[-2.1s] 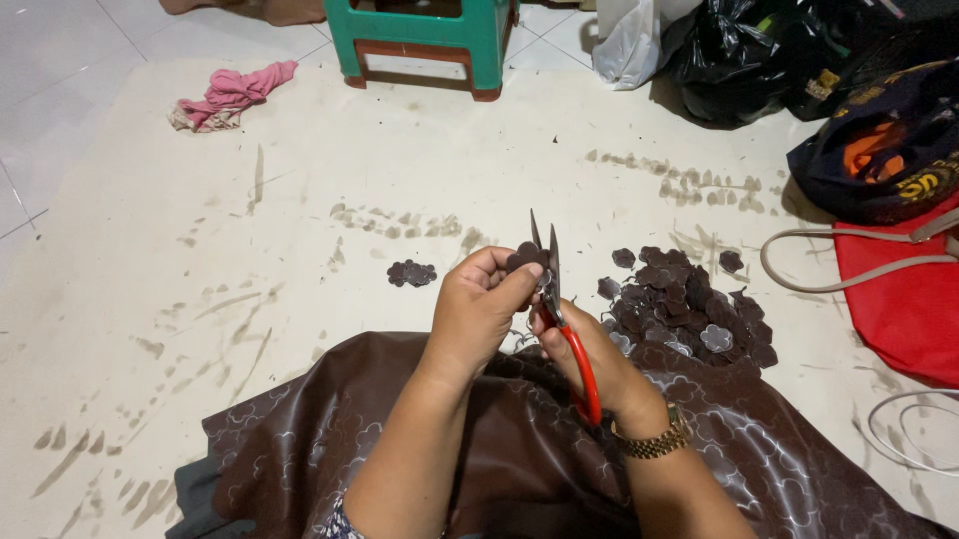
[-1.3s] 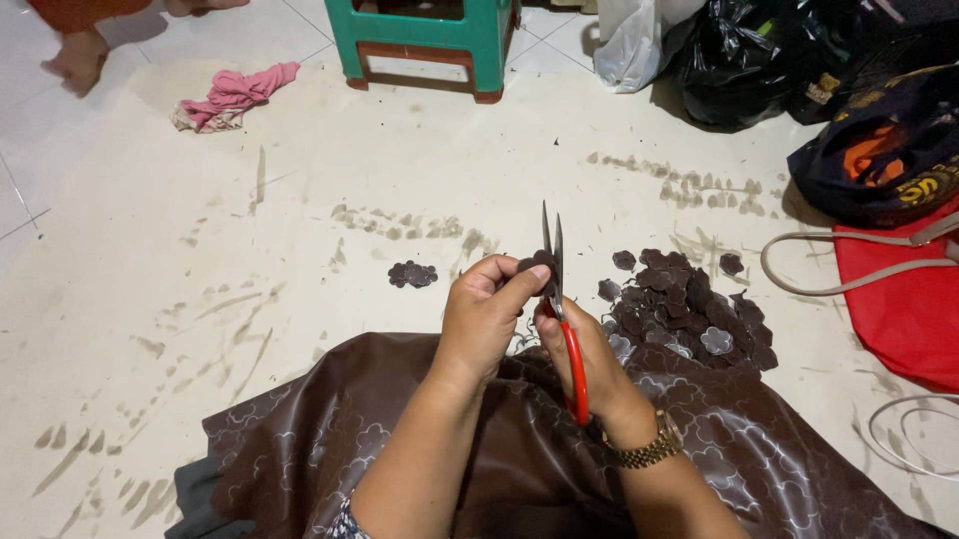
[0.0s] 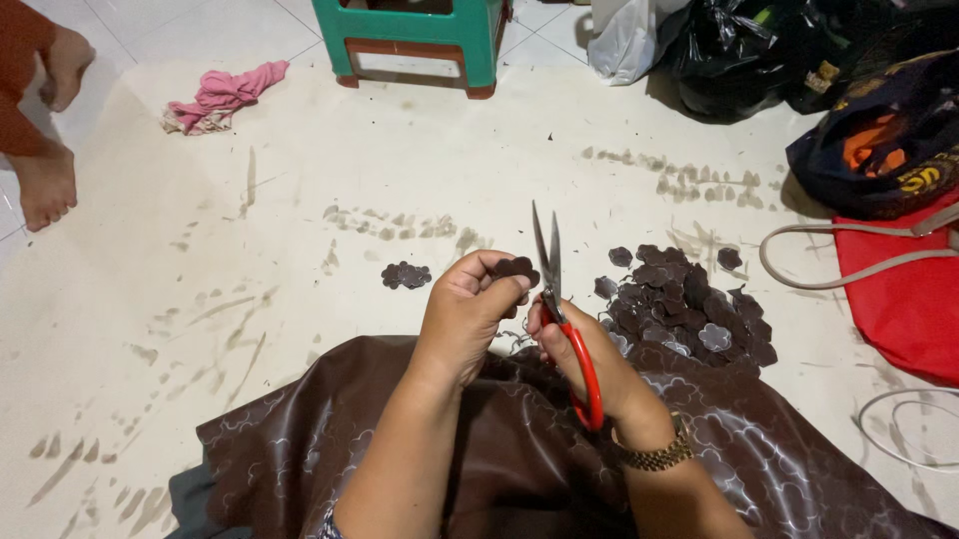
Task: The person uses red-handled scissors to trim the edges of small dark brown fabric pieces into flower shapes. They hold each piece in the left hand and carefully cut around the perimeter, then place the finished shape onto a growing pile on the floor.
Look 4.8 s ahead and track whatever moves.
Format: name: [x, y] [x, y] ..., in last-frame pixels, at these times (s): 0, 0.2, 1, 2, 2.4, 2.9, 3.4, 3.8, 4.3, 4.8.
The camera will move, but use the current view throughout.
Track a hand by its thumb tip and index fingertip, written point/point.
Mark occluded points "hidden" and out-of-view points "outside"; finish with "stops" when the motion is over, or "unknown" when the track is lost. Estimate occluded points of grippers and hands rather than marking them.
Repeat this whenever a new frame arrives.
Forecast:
red-handled scissors: [554, 304] [552, 304] [609, 277] [658, 293] [633, 296] [622, 297] [607, 305] [631, 317] [761, 328] [763, 331]
small brown fabric flower piece: [515, 273] [508, 271] [399, 288] [377, 316] [369, 326] [388, 274] [405, 297] stops
large brown fabric sheet with flower outlines: [527, 452] [527, 452] [527, 452] [527, 452] [527, 452] [527, 452] [527, 452] [521, 452] [549, 457] [536, 455]
left hand: [522, 279]/[521, 270] [514, 274]/[516, 267] [428, 274]/[391, 271] [377, 317]/[345, 310] [374, 323]/[355, 325] [400, 275]/[397, 272] [440, 332]/[419, 288] [452, 345]/[429, 323] [467, 345]/[448, 350] [454, 358]/[440, 355]
right hand: [548, 327]/[533, 336] [545, 329]/[534, 338] [599, 282]/[588, 316] [636, 296]/[624, 318] [617, 303]/[609, 333] [600, 312]/[607, 338] [582, 317]/[591, 339] [600, 333]/[607, 347] [740, 321]/[695, 344] [727, 314]/[703, 320]

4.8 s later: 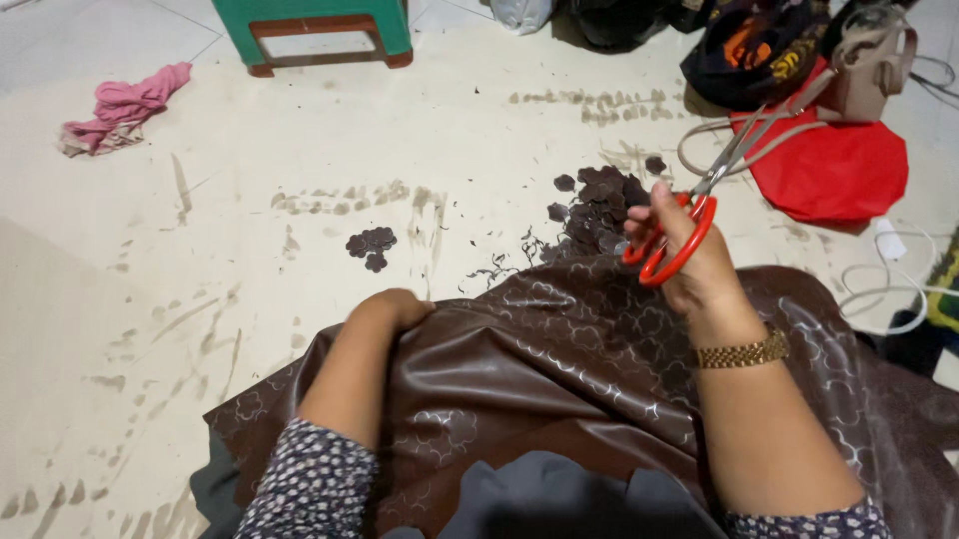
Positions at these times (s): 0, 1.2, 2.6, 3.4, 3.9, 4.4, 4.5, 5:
red-handled scissors: [697, 195] [657, 225] [638, 219] [598, 144] [630, 167] [648, 173] [659, 182] [654, 176]
small brown fabric flower piece: hidden hidden [550, 182] [523, 190] [544, 202] [556, 205] [553, 205] [535, 195]
left hand: [436, 309]/[421, 313] [581, 247]/[582, 244] [547, 190]/[543, 182] [507, 196]/[506, 195] [521, 212]/[527, 199] [542, 220]/[548, 199] [529, 209]/[519, 182] [521, 203]/[495, 176]
right hand: [666, 187]/[648, 203] [628, 209]/[617, 224] [600, 217]/[597, 232] [549, 181]/[565, 176] [581, 194]/[584, 195] [574, 210]/[594, 196] [578, 213]/[601, 195] [586, 200]/[594, 196]

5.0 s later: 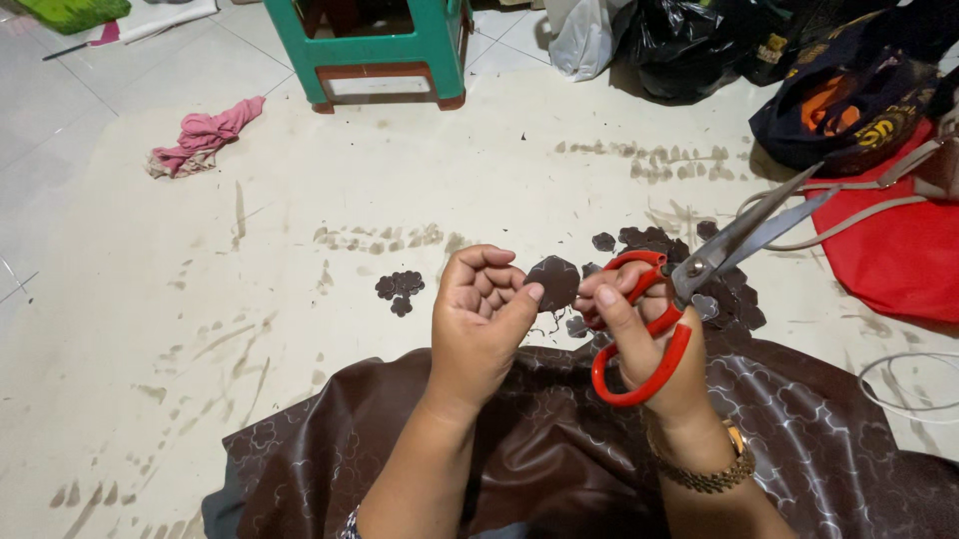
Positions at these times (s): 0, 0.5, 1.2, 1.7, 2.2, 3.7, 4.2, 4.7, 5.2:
red-handled scissors: [685, 279] [677, 279] [567, 315] [557, 327] [554, 324] [554, 326] [553, 324] stops
small brown fabric flower piece: [551, 283] [570, 289] [514, 256] [520, 259] stops
left hand: [535, 290]/[512, 258] [542, 292]/[549, 269] [494, 261]/[504, 257] [513, 267]/[512, 259] [520, 267]/[522, 263] [527, 275]/[523, 266] [527, 274]/[524, 268] [532, 272]/[522, 268] [533, 269]/[524, 270]
right hand: [606, 294]/[617, 290] [595, 300]/[617, 293] [548, 345]/[535, 347] [537, 364]/[529, 356] [535, 360]/[531, 352] [538, 359]/[529, 351] [538, 351]/[532, 354] [535, 351]/[533, 355] [544, 333]/[531, 353]

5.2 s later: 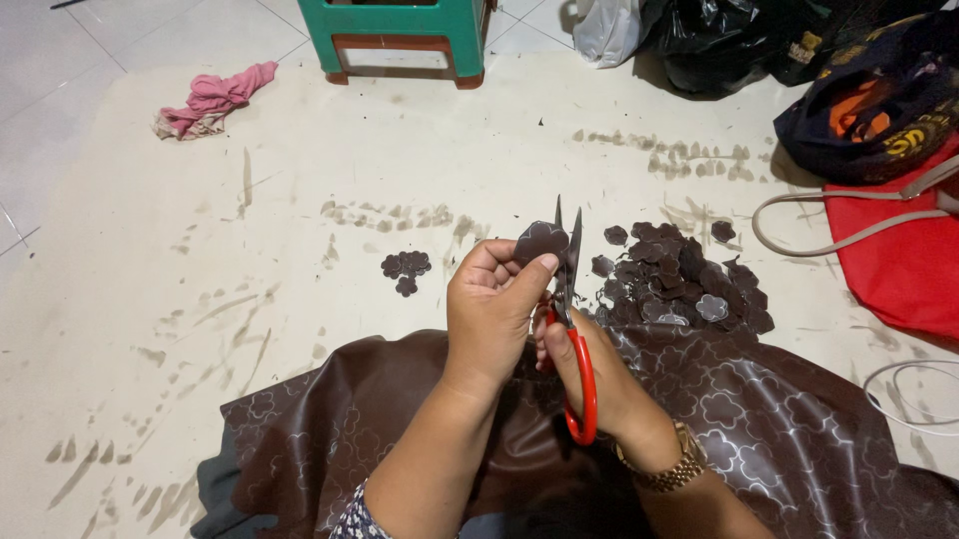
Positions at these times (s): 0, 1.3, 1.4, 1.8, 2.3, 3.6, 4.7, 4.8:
red-handled scissors: [563, 307] [552, 303] [551, 302] [547, 309] [544, 314] stops
small brown fabric flower piece: [541, 247] [520, 250] [519, 252] [512, 254] [517, 263] stops
left hand: [547, 257]/[538, 258] [524, 260]/[517, 251] [524, 261]/[516, 251] [516, 264]/[508, 247] [519, 274]/[499, 237] stops
right hand: [554, 323]/[537, 342] [552, 331]/[544, 352] [550, 330]/[545, 353] [548, 336]/[548, 354] [538, 349]/[542, 356] [549, 355]/[543, 356] stops

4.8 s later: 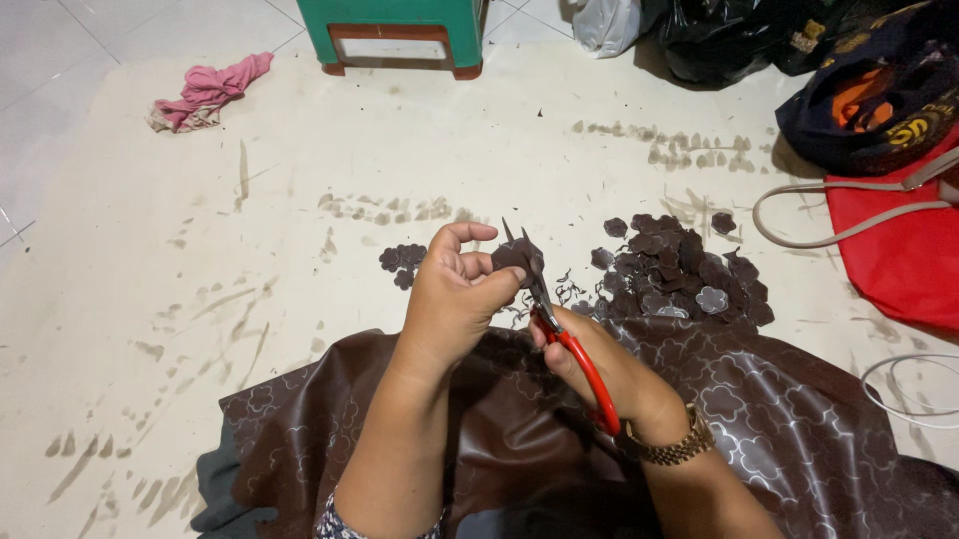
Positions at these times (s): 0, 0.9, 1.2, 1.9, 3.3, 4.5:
red-handled scissors: [545, 310] [552, 309] [560, 312] [563, 312] [570, 298] [563, 292]
small brown fabric flower piece: [517, 262] [523, 259] [535, 268] [539, 266] [550, 262] [532, 259]
left hand: [516, 272]/[496, 234] [525, 265]/[518, 266] [538, 277]/[541, 277] [537, 266]/[544, 271] [549, 267]/[552, 273] [532, 253]/[539, 254]
right hand: [550, 351]/[543, 349] [552, 354]/[541, 339] [565, 351]/[537, 334] [566, 351]/[532, 316] [570, 317]/[555, 336] [560, 311]/[552, 338]

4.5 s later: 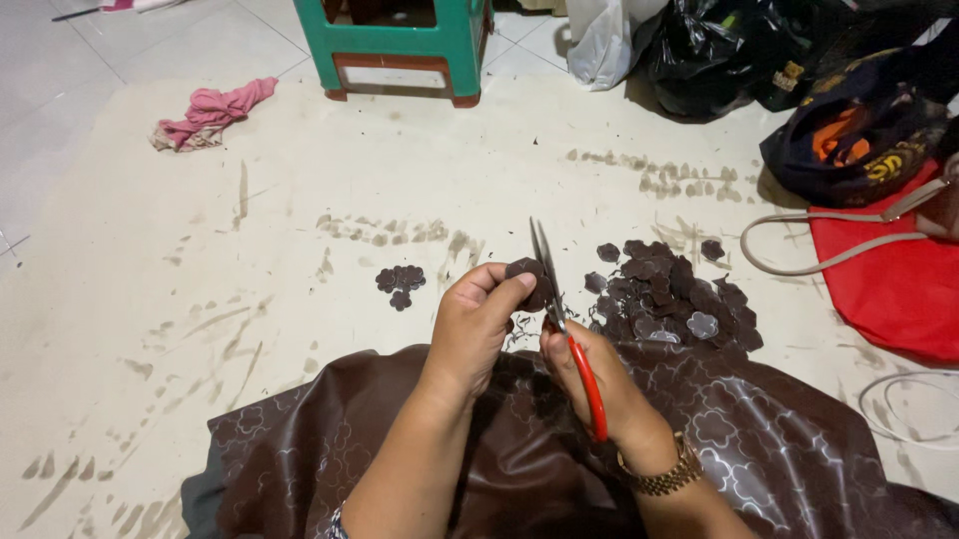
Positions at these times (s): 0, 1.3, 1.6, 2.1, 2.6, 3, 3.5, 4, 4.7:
red-handled scissors: [557, 316] [550, 334] [548, 333] stops
small brown fabric flower piece: [527, 283] [510, 291] [508, 291] [511, 287] [521, 277] stops
left hand: [528, 277]/[534, 277] [517, 288]/[521, 293] [513, 289]/[520, 293] [517, 288]/[524, 288] [528, 286]/[539, 285] [526, 285]/[537, 284] [526, 283]/[536, 281] [527, 287]/[533, 290] [522, 285]/[530, 290]
right hand: [554, 334]/[546, 361] [551, 366]/[544, 374] [550, 364]/[552, 378] [553, 359]/[557, 374] [557, 359]/[546, 363] [559, 362]/[550, 365] [559, 351]/[550, 365] [550, 363]/[543, 365] [553, 356]/[552, 368]

